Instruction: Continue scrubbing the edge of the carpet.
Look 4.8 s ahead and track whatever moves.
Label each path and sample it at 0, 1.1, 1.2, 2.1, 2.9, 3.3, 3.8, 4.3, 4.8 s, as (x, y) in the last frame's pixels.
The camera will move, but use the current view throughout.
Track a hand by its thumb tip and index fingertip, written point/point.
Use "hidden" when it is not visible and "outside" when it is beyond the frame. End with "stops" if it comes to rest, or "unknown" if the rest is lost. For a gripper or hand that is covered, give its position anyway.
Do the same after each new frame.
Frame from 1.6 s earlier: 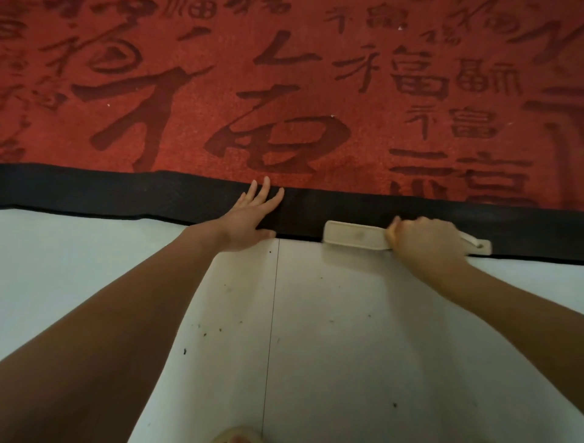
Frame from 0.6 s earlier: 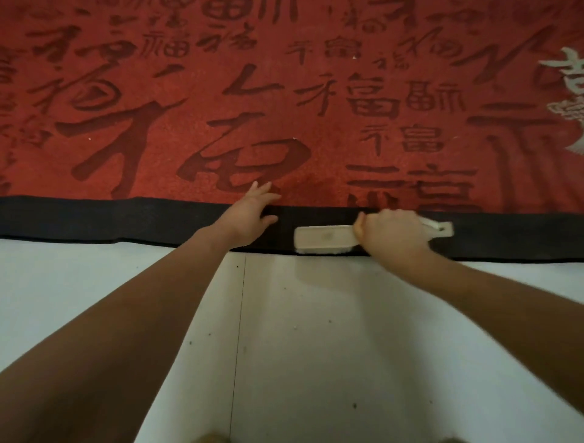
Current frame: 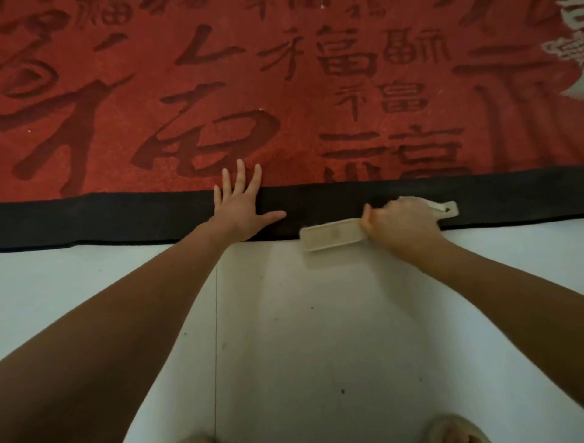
white scrub brush: (369, 227) (368, 225) (403, 225) (397, 221) (436, 218) (454, 221) (457, 225) (561, 213) (502, 225)
left hand: (283, 211)/(256, 163) (310, 208)/(260, 154) (308, 211)/(258, 156) (372, 213)/(342, 142) (370, 213)/(341, 142) (454, 201)/(416, 129) (450, 204)/(415, 131) (450, 204)/(416, 129) (466, 198)/(454, 127)
right hand: (377, 227)/(364, 207) (382, 215)/(369, 204) (423, 238)/(414, 222) (402, 207)/(397, 207) (447, 207)/(458, 226) (467, 206)/(468, 221) (475, 205)/(483, 219) (573, 190)/(576, 209) (528, 207)/(524, 224)

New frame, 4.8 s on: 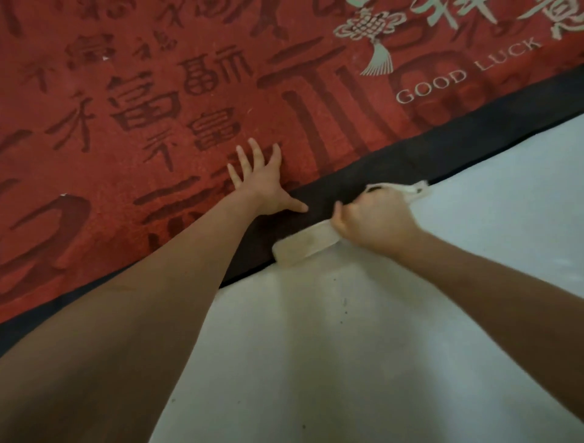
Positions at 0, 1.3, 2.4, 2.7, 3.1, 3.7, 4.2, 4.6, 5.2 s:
white scrub brush: (339, 227) (404, 227) (368, 223) (371, 220) (399, 192) (413, 184) (410, 194) (382, 204) (359, 204)
left hand: (305, 210)/(271, 142) (362, 186)/(382, 159) (361, 191)/(391, 163) (361, 192)/(391, 163) (368, 185)/(392, 161) (362, 190)/(388, 163) (358, 182)/(377, 161) (349, 193)/(370, 157) (303, 220)/(292, 159)
right hand: (350, 206)/(360, 217) (398, 218)/(380, 228) (362, 227)/(342, 222) (363, 222)/(347, 224) (381, 199)/(366, 192) (387, 180)/(378, 176) (413, 169)/(431, 186) (383, 174)/(403, 197) (352, 171)/(373, 189)

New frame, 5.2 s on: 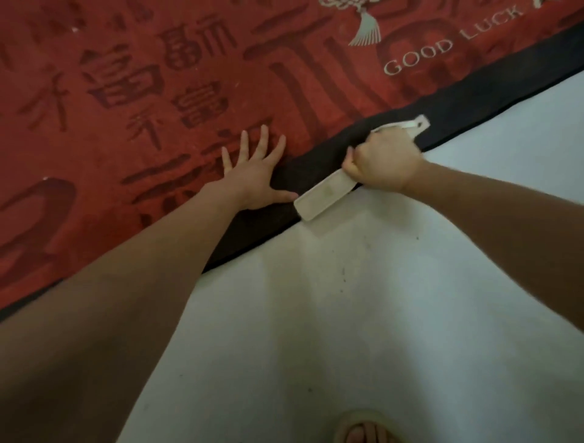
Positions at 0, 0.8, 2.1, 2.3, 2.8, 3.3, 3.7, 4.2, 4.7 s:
white scrub brush: (353, 174) (272, 229) (284, 213) (291, 185) (267, 210) (215, 248) (204, 248) (226, 245) (170, 281)
left hand: (298, 195)/(284, 133) (250, 216)/(219, 155) (253, 217)/(224, 157) (207, 238)/(187, 175) (190, 246)/(167, 189) (164, 243)/(155, 196) (173, 249)/(153, 195) (136, 269)/(95, 212) (129, 280)/(80, 223)
right hand: (346, 141)/(367, 159) (285, 214)/(293, 222) (294, 212)/(295, 206) (286, 170)/(268, 161) (270, 192)/(259, 179) (203, 233)/(202, 224) (194, 234)/(207, 228) (208, 230)/(211, 216) (151, 266)/(175, 261)

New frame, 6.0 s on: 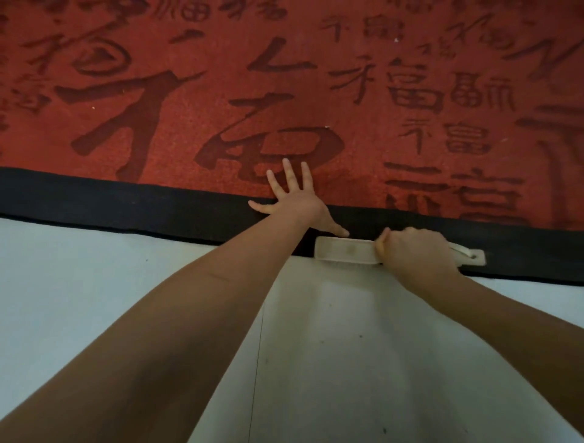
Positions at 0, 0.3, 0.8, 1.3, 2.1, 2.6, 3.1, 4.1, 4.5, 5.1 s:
white scrub brush: (385, 252) (331, 244) (372, 238) (359, 253) (324, 167) (298, 194) (218, 272) (198, 177) (151, 210) (104, 187)
left hand: (347, 235)/(300, 162) (315, 227)/(263, 163) (270, 219)/(234, 166) (269, 231)/(230, 174) (223, 235)/(181, 196) (179, 237)/(180, 203) (157, 242)/(152, 211) (89, 260)/(74, 236) (71, 267)/(68, 243) (43, 278)/(14, 262)
right hand: (388, 238)/(383, 232) (334, 229)/(335, 227) (384, 230)/(379, 224) (364, 245)/(361, 237) (326, 169)/(313, 140) (306, 199)/(293, 183) (226, 267)/(195, 259) (202, 182)/(183, 160) (154, 216)/(125, 203) (111, 196)/(78, 172)

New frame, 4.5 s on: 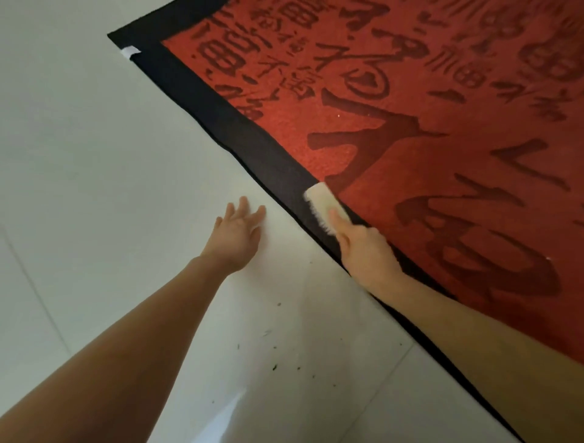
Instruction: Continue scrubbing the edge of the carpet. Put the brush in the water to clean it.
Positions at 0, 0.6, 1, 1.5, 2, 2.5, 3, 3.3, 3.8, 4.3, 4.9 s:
white scrub brush: (342, 228) (318, 186) (266, 166) (282, 188) outside hidden hidden hidden hidden hidden hidden
left hand: (256, 227)/(262, 205) (236, 222)/(225, 196) (233, 219)/(227, 197) (229, 222)/(224, 208) (511, 313)/(481, 302) unknown
right hand: (343, 235)/(326, 209) (319, 196)/(309, 164) (266, 171)/(250, 154) (276, 187)/(263, 165) outside unknown

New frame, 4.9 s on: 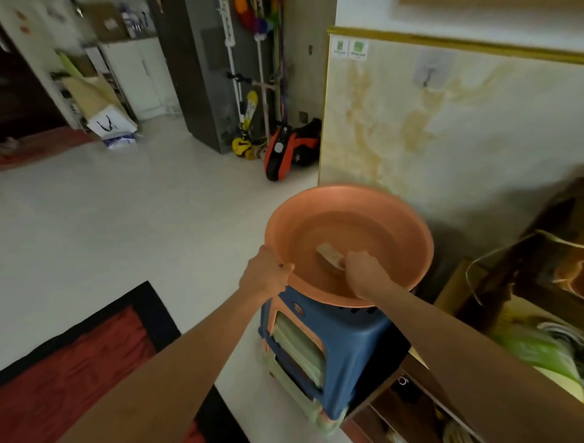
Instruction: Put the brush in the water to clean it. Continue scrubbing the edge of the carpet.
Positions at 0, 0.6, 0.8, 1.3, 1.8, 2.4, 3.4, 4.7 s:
white scrub brush: (344, 264) (352, 252) (364, 267) (292, 286) hidden hidden hidden hidden
left hand: (291, 263)/(280, 258) (291, 260)/(279, 255) (288, 263)/(283, 265) (223, 317)/(214, 301) unknown
right hand: (353, 263)/(345, 263) (356, 249)/(340, 247) (363, 261)/(357, 272) (297, 283)/(279, 288) unknown

